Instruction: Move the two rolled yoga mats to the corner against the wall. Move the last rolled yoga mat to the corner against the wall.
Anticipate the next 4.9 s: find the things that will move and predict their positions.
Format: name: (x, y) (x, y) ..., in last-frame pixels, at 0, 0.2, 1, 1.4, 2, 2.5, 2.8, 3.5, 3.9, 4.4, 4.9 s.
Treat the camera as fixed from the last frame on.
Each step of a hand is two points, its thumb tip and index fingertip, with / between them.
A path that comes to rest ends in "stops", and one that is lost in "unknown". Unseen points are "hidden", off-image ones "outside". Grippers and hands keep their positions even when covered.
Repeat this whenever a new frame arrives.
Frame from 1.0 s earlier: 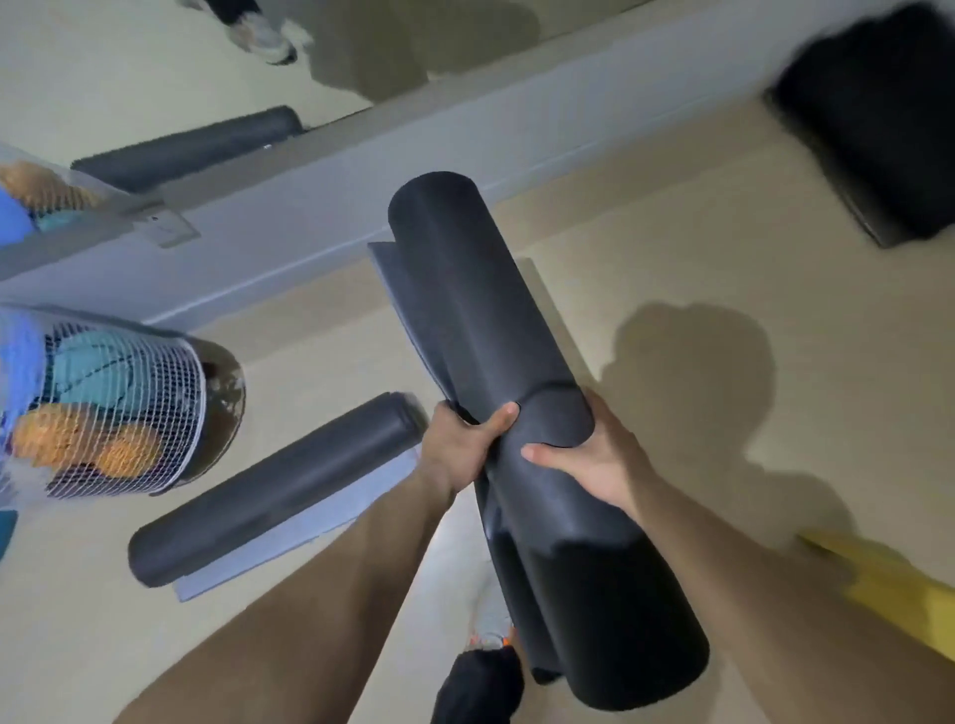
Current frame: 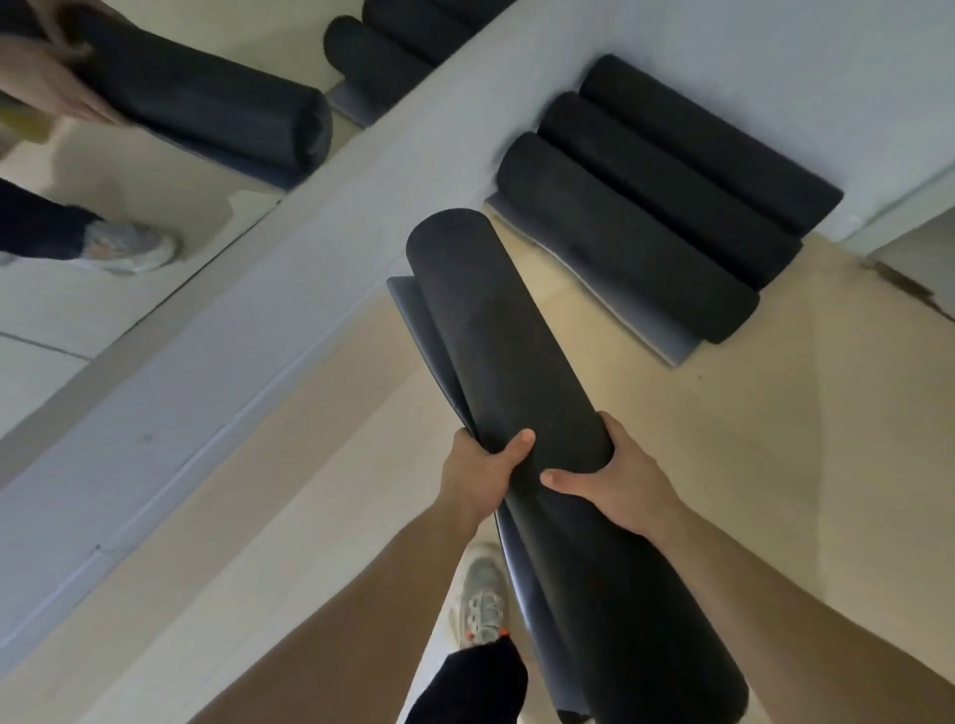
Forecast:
rolled dark gray yoga mat: (554, 460) (561, 385) (566, 290) (577, 288) stops
left hand: (533, 428)/(496, 432) (541, 351)/(511, 362) (568, 290)/(550, 308) (543, 330)/(520, 323) (292, 577)/(269, 570) outside outside outside outside outside outside
right hand: (539, 475)/(574, 418) (551, 381)/(576, 348) (581, 304)/(602, 261) (549, 321)/(568, 280) (338, 542)/(321, 487) outside outside outside outside outside outside

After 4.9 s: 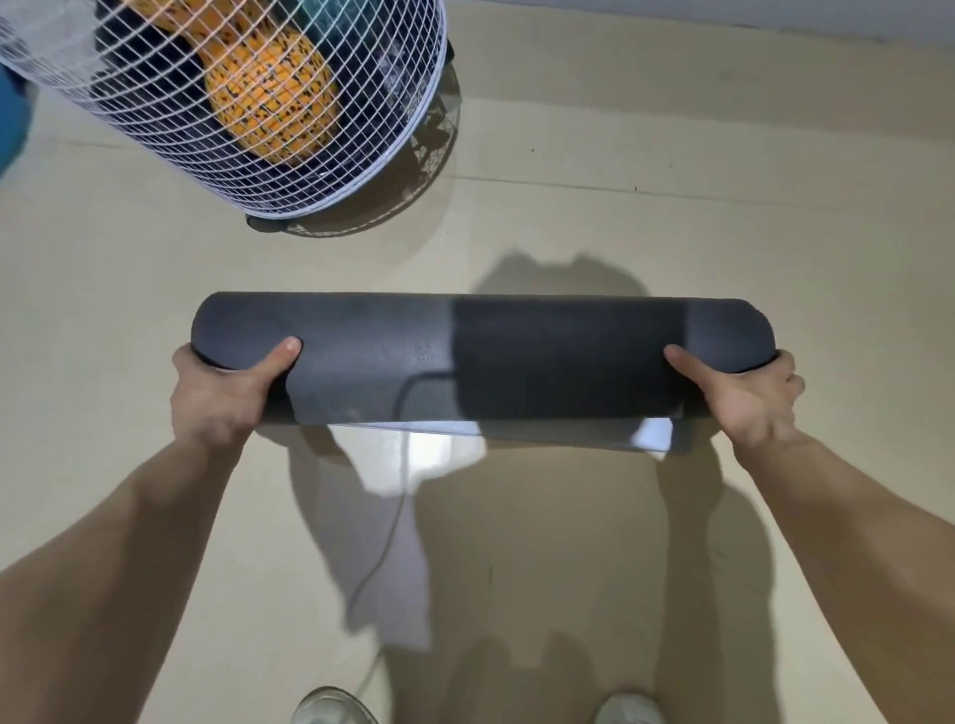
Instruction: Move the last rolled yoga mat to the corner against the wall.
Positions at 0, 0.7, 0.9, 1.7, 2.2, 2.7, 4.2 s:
rolled dark gray yoga mat: (485, 358) (496, 360) (474, 428) (621, 523) outside outside outside
left hand: (291, 338)/(212, 348) (304, 352)/(187, 349) (349, 408)/(304, 450) (740, 582)/(684, 575) outside outside outside
right hand: (668, 349)/(764, 355) (531, 421)/(524, 310) (494, 499)/(514, 409) (745, 721)/(778, 551) outside outside outside

